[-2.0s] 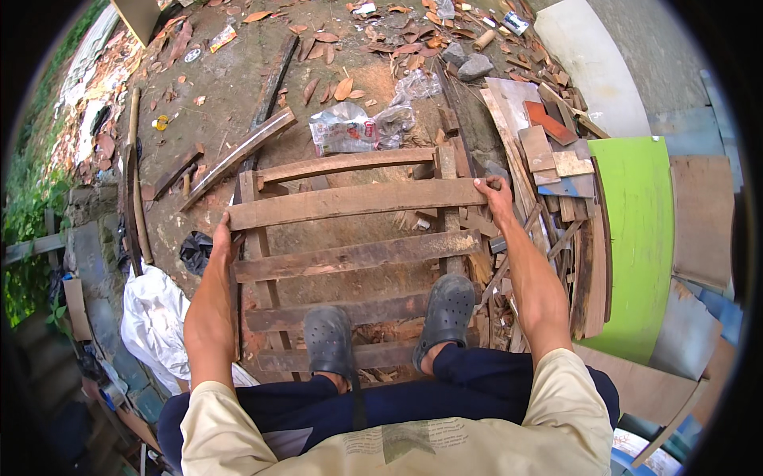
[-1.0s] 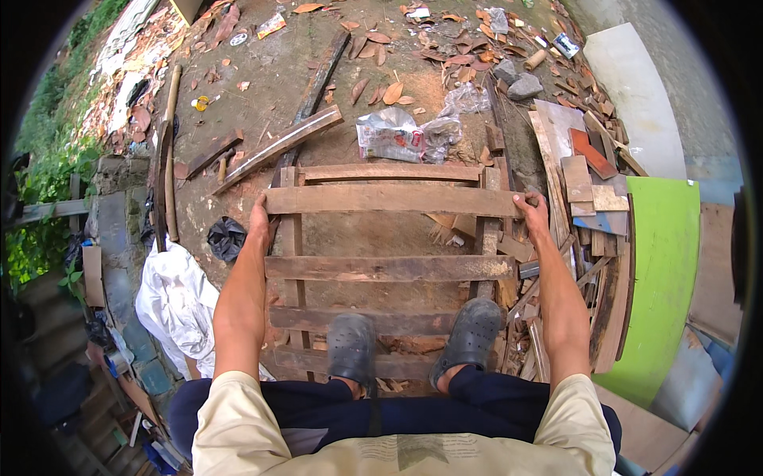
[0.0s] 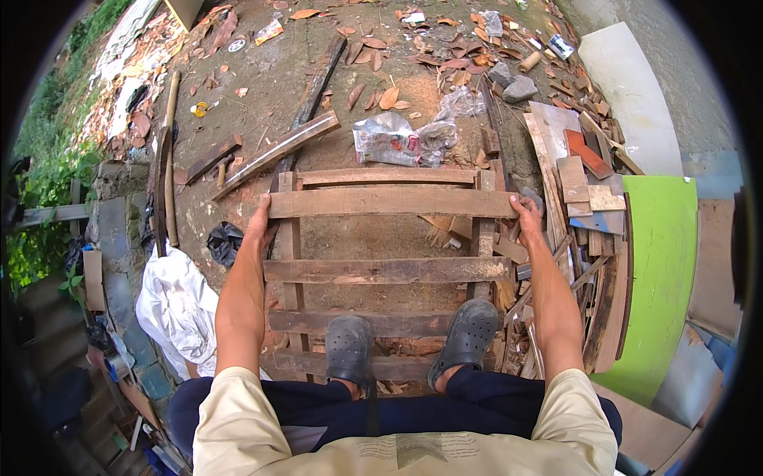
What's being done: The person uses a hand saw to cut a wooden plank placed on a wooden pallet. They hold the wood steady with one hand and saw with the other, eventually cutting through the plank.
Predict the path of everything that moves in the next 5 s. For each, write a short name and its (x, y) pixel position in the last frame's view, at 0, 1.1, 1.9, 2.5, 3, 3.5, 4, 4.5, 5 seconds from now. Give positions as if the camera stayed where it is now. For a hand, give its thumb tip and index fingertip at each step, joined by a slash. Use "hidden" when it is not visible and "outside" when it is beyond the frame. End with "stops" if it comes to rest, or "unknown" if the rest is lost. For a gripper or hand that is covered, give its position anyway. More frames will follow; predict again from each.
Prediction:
light brown wooden plank: (393, 200) (390, 200) (391, 232) (379, 235) (382, 237) (384, 237) (383, 240) (383, 227) (382, 203)
left hand: (267, 191)/(279, 196) (243, 200)/(249, 206) (252, 223)/(260, 231) (255, 239)/(250, 252) (260, 241)/(255, 255) (257, 246)/(255, 254) (259, 246)/(256, 253) (255, 230)/(254, 244) (255, 215)/(251, 223)
right hand: (511, 195)/(517, 199) (507, 192)/(500, 198) (507, 233)/(502, 234) (500, 230)/(498, 233) (505, 232)/(503, 235) (504, 234)/(502, 241) (505, 235)/(504, 237) (504, 229)/(504, 230) (507, 203)/(504, 205)

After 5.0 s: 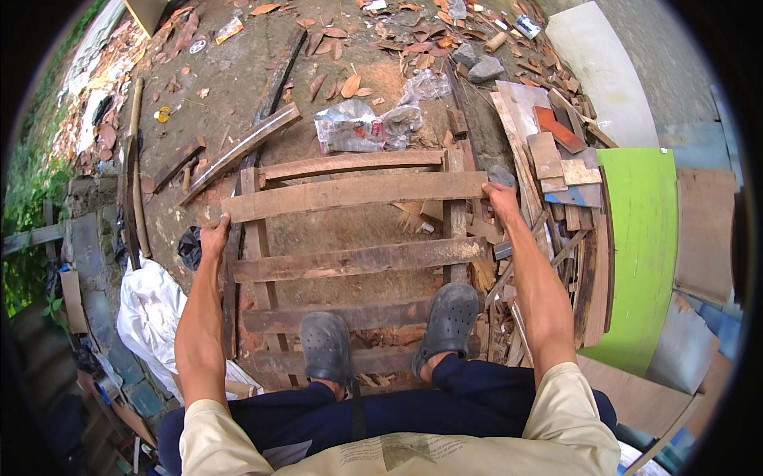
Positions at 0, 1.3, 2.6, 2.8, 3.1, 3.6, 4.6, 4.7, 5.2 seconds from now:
hand saw with wooden handle: hidden hidden hidden hidden hidden hidden (511, 143) (509, 145) (514, 195)
left hand: (228, 214)/(224, 223) (225, 202)/(229, 206) (230, 201)/(233, 204) (228, 200)/(231, 204) (236, 199)/(237, 207) (376, 168)/(358, 148) (442, 195)/(407, 188) (440, 194)/(406, 186) (440, 188)/(403, 182)
right hand: (483, 184)/(481, 187) (480, 175)/(479, 176) (483, 177)/(482, 179) (482, 176)/(481, 178) (486, 176)/(486, 178) (479, 177)/(479, 179) (519, 137)/(521, 139) (522, 142)/(524, 145) (546, 182)/(538, 186)

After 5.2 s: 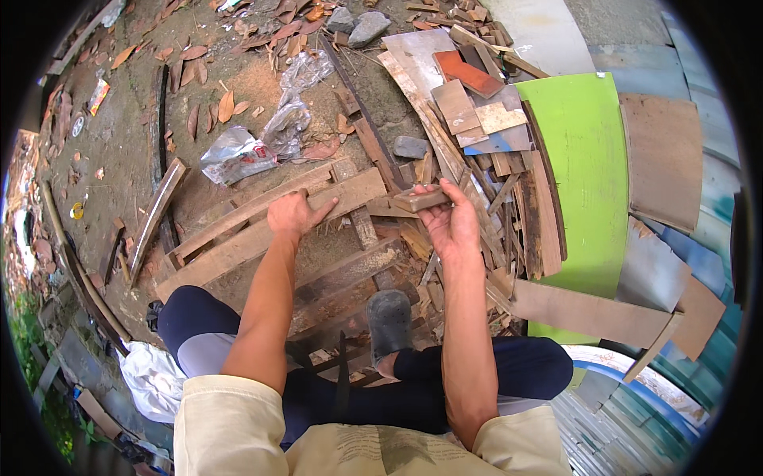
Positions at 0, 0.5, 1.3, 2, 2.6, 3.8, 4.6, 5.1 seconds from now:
hand saw with wooden handle: (411, 202) (404, 215) (410, 221) (411, 217) (394, 211) (438, 246) (386, 225) (375, 229)
left hand: (337, 203)/(303, 202) (332, 192)/(297, 186) (321, 203)/(289, 197) (318, 202)/(288, 197) (319, 202)/(290, 197) stops
right hand: (446, 179)/(439, 180) (433, 214)/(403, 218) (413, 230)/(409, 231) (400, 222)/(404, 217) (382, 217)/(384, 215) (444, 243)/(445, 251) (377, 226)/(383, 235) (370, 239)/(374, 230)

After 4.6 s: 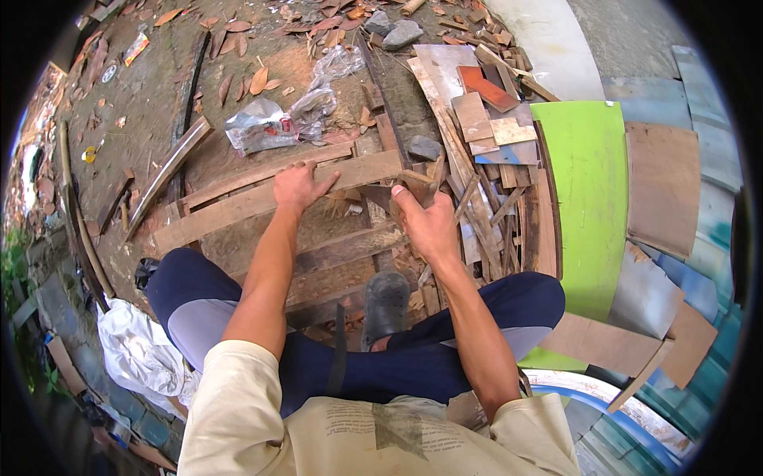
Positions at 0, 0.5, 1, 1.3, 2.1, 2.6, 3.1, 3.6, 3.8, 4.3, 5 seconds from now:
light brown wooden plank: (278, 198) (279, 195) (275, 197) (278, 195) (276, 189) (263, 188) (271, 180) (256, 191) (251, 193) (252, 192) (263, 179)
hand saw with wooden handle: (403, 190) (390, 196) (394, 202) (397, 201) (482, 208) (283, 265) (172, 297) (149, 284) (142, 286) (151, 284) (159, 291)
left hand: (338, 176)/(312, 168) (338, 176)/(312, 170) (335, 177)/(309, 170) (338, 176)/(311, 168) (272, 176)/(254, 163) (179, 222)/(156, 223) (196, 216)/(194, 219) (192, 220)/(182, 223) (191, 223)/(185, 222) (193, 216)/(192, 219) (204, 207)/(198, 207)
right hand: (395, 189)/(398, 201) (385, 202)/(389, 198) (386, 208)/(391, 202) (392, 203)/(397, 201) (526, 214)/(500, 205) (342, 273)/(316, 240) (158, 283)/(188, 278) (131, 275)/(159, 273) (122, 275)/(151, 274) (133, 272)/(157, 277) (148, 287)/(168, 280)

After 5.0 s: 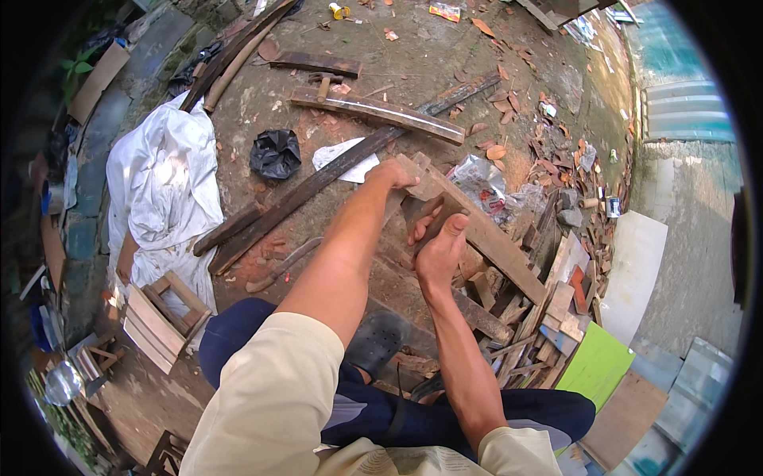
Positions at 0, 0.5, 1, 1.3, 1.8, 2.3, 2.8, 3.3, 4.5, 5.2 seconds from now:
light brown wooden plank: (476, 224) (479, 227) (470, 216) (474, 225) (474, 226) (477, 228) (475, 226) (479, 227) (483, 239) (485, 228)
hand saw with wooden handle: (429, 214) (431, 218) (512, 269) (439, 238) (404, 225) (402, 206) (409, 224) (407, 214) (610, 345) (618, 355)
left hand: (418, 183)/(398, 172) (422, 184)/(402, 169) (416, 181)/(397, 150) (406, 177)/(392, 154) (402, 177)/(387, 165) (409, 181)/(390, 161) (406, 182)/(388, 163) (408, 180)/(391, 162) (469, 252)/(487, 223) (485, 241)/(492, 222)
right hand: (465, 213)/(430, 215) (463, 225)/(432, 220) (613, 276)/(540, 261) (478, 242)/(437, 235) (392, 242)/(391, 234) (379, 225)/(386, 225) (400, 231)/(396, 232) (393, 226)/(395, 228) (657, 350)/(634, 338) (652, 370)/(630, 356)

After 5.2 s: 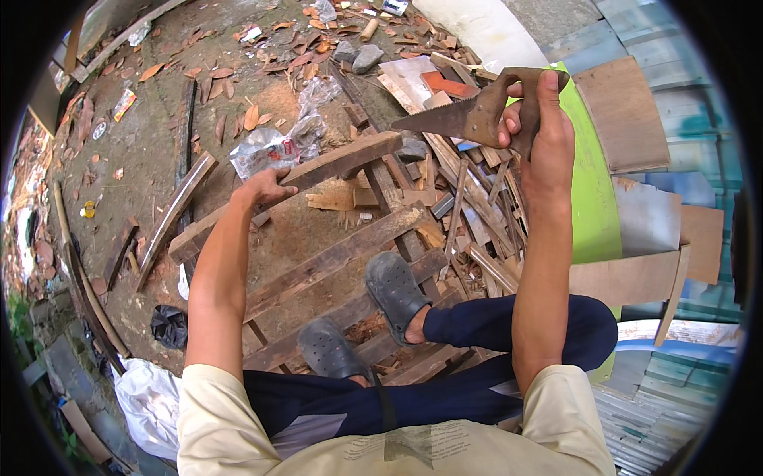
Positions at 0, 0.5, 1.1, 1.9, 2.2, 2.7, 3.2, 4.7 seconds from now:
light brown wooden plank: (286, 184) (276, 179) (231, 216) (149, 366) (162, 357) (191, 359) outside hidden
hand saw with wooden handle: (483, 117) (456, 102) (310, 47) (109, 218) (105, 224) (138, 231) (85, 399) (72, 430)
left hand: (295, 193)/(288, 170) (294, 190)/(270, 164) (243, 221)/(213, 223) (165, 347)/(145, 370) (177, 338)/(155, 357) (201, 342)/(183, 344) outside unknown
right hand: (551, 70)/(506, 93) (517, 42)/(474, 73) (279, 50)/(301, 42) (107, 233)/(116, 212) (103, 240)/(108, 215) (164, 248)/(148, 245) (103, 421)/(88, 398) unknown

